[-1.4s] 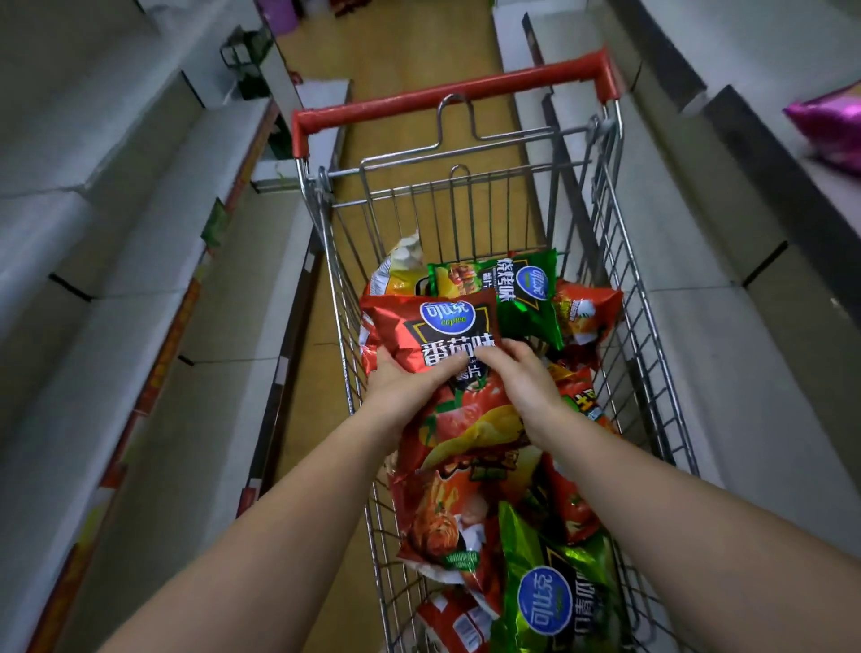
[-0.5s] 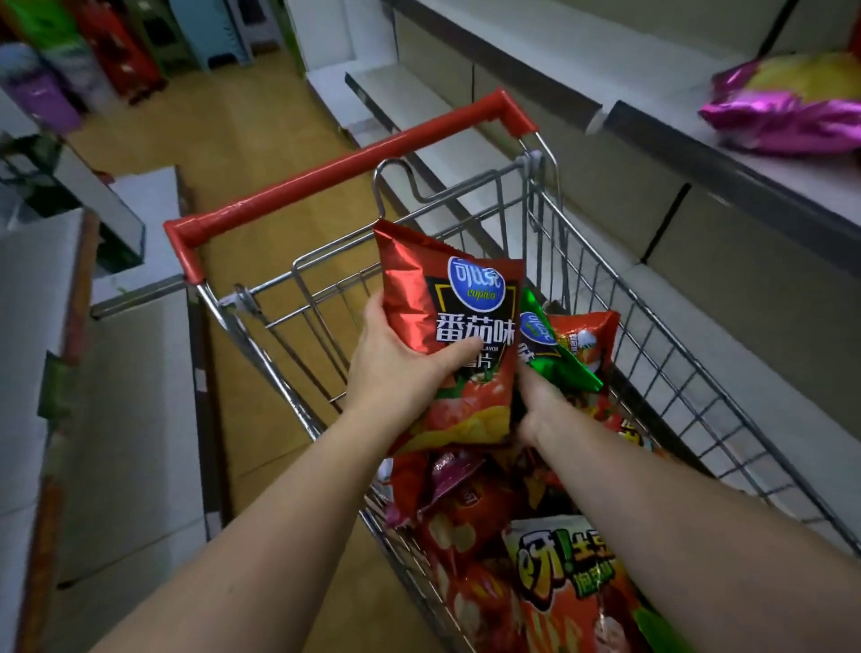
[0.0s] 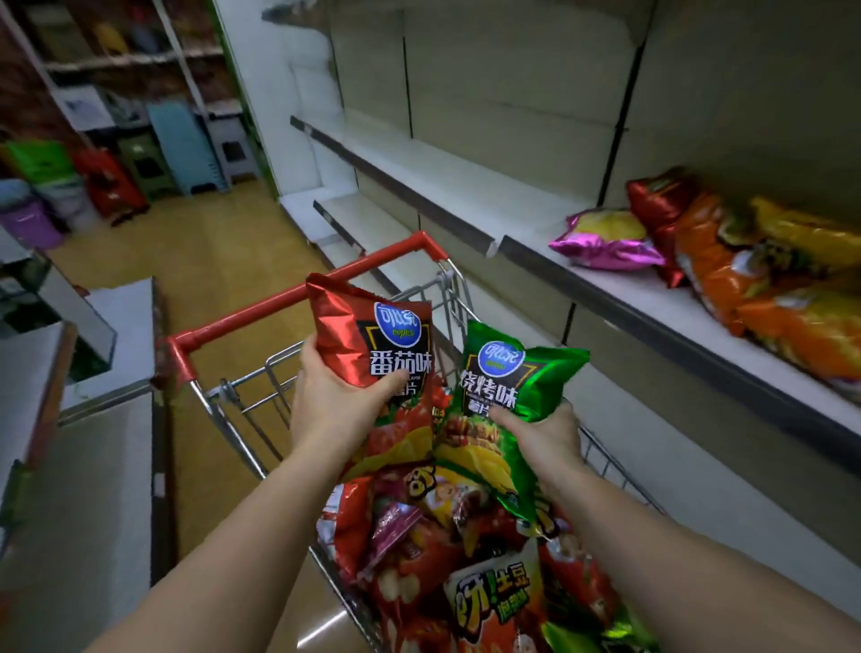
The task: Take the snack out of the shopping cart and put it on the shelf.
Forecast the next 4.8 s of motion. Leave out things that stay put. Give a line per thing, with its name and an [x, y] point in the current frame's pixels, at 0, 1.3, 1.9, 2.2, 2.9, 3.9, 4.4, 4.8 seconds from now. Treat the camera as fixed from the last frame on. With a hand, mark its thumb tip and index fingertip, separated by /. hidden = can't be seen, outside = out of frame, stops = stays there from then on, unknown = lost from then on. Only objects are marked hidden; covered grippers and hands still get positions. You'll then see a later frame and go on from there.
red tomato chip bag: [379, 374] outside hidden hidden hidden hidden hidden hidden

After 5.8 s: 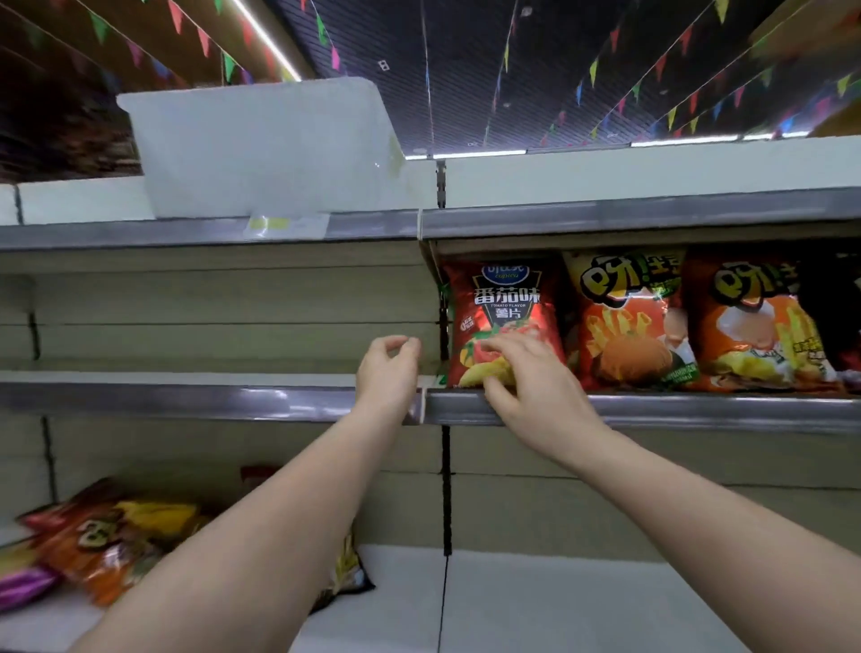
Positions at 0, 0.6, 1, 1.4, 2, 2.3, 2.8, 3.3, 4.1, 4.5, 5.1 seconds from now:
left hand: [410, 336]/[408, 340] [43, 563]/[63, 558] outside outside outside outside outside outside outside outside outside
right hand: [485, 368]/[476, 327] [139, 612]/[149, 533] outside outside outside outside outside outside outside outside outside

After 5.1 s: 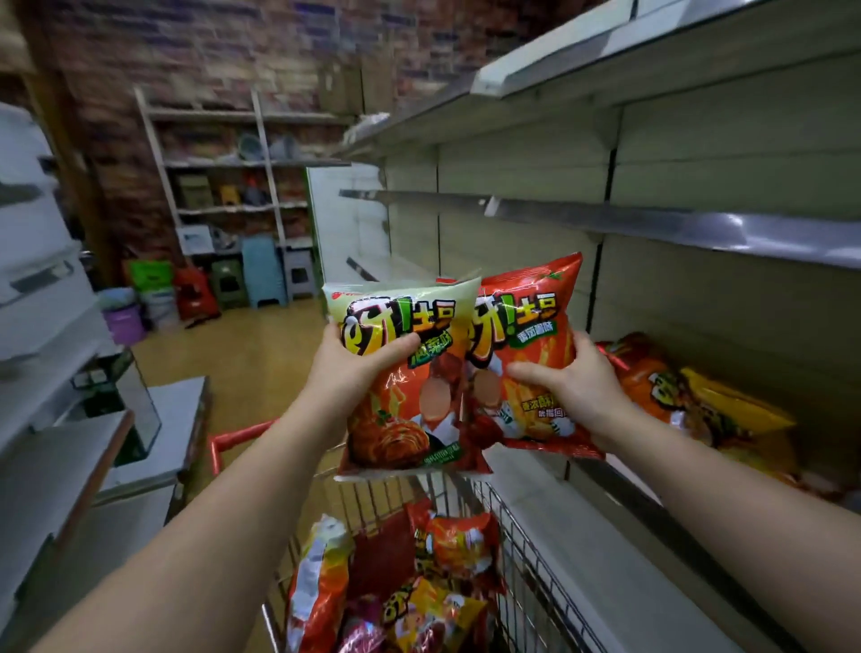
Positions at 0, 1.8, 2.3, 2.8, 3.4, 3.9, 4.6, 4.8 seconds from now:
orange and cream kimchi potato snack bag: [406, 377] outside hidden hidden hidden hidden hidden hidden

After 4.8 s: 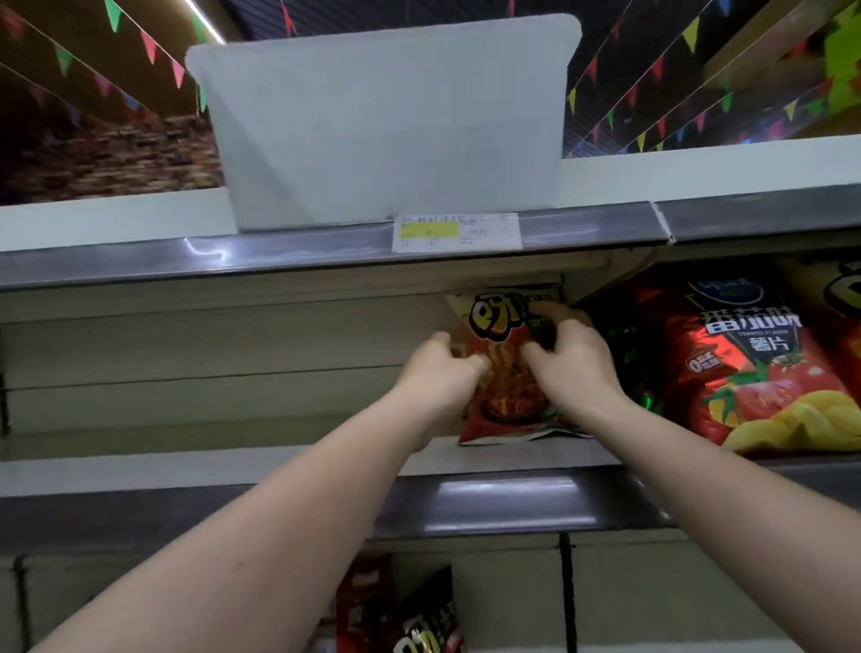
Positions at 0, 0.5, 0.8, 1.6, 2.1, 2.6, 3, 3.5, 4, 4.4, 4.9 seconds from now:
orange and cream kimchi potato snack bag: [509, 364] [366, 437] stops
left hand: [485, 349]/[464, 341] [120, 636]/[138, 584] outside unknown
right hand: [523, 333]/[534, 299] outside outside unknown

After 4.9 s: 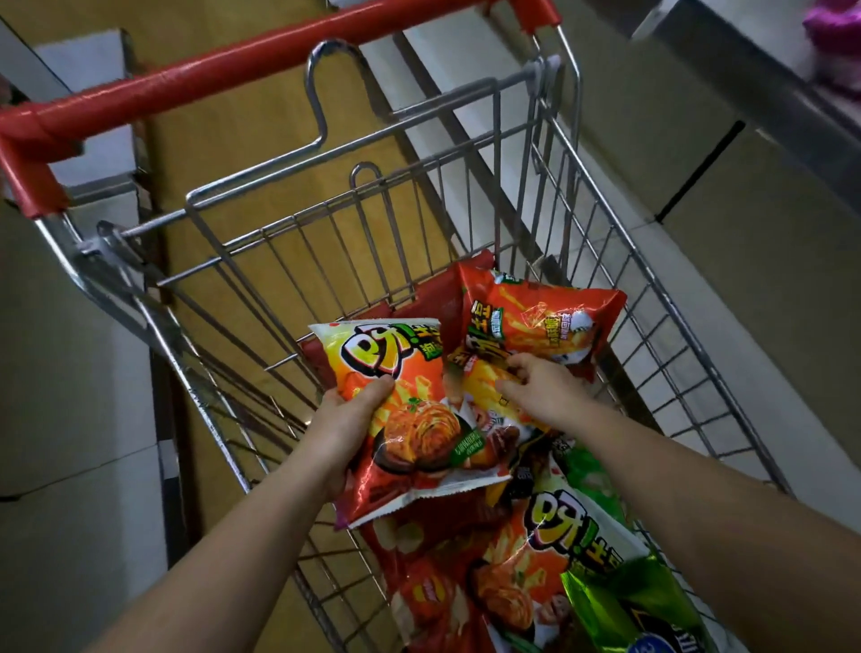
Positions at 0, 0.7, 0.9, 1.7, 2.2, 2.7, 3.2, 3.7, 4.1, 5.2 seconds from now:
orange and cream kimchi potato snack bag: [408, 415] [430, 432] [431, 438] hidden hidden hidden hidden hidden hidden hidden
yellow potato snack bag: [495, 404] [524, 442] [543, 479] hidden hidden hidden hidden hidden hidden hidden
left hand: [397, 378]/[379, 389] [446, 381]/[396, 382] [432, 393]/[390, 376] unknown
right hand: [493, 377]/[507, 358] [489, 423]/[499, 414] [499, 446]/[518, 412] unknown

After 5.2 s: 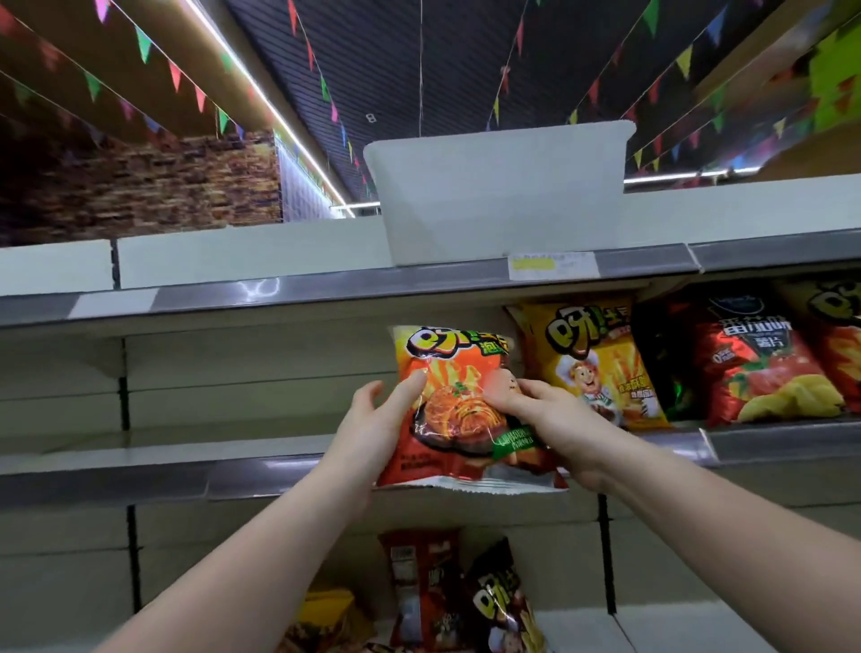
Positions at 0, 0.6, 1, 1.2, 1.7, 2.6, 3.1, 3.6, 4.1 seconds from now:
orange and cream kimchi potato snack bag: [461, 411] [464, 370] [463, 369] [471, 367] [470, 360] [449, 389] hidden hidden hidden
left hand: [430, 368]/[395, 377] [439, 390]/[432, 372] [453, 381]/[443, 356] [463, 398]/[453, 367] [464, 400]/[461, 367] [321, 459]/[329, 441] outside outside outside
right hand: [473, 394]/[492, 385] [482, 367]/[490, 372] [481, 371]/[483, 368] [488, 365]/[505, 346] [494, 371]/[494, 356] [331, 471]/[315, 453] outside outside outside

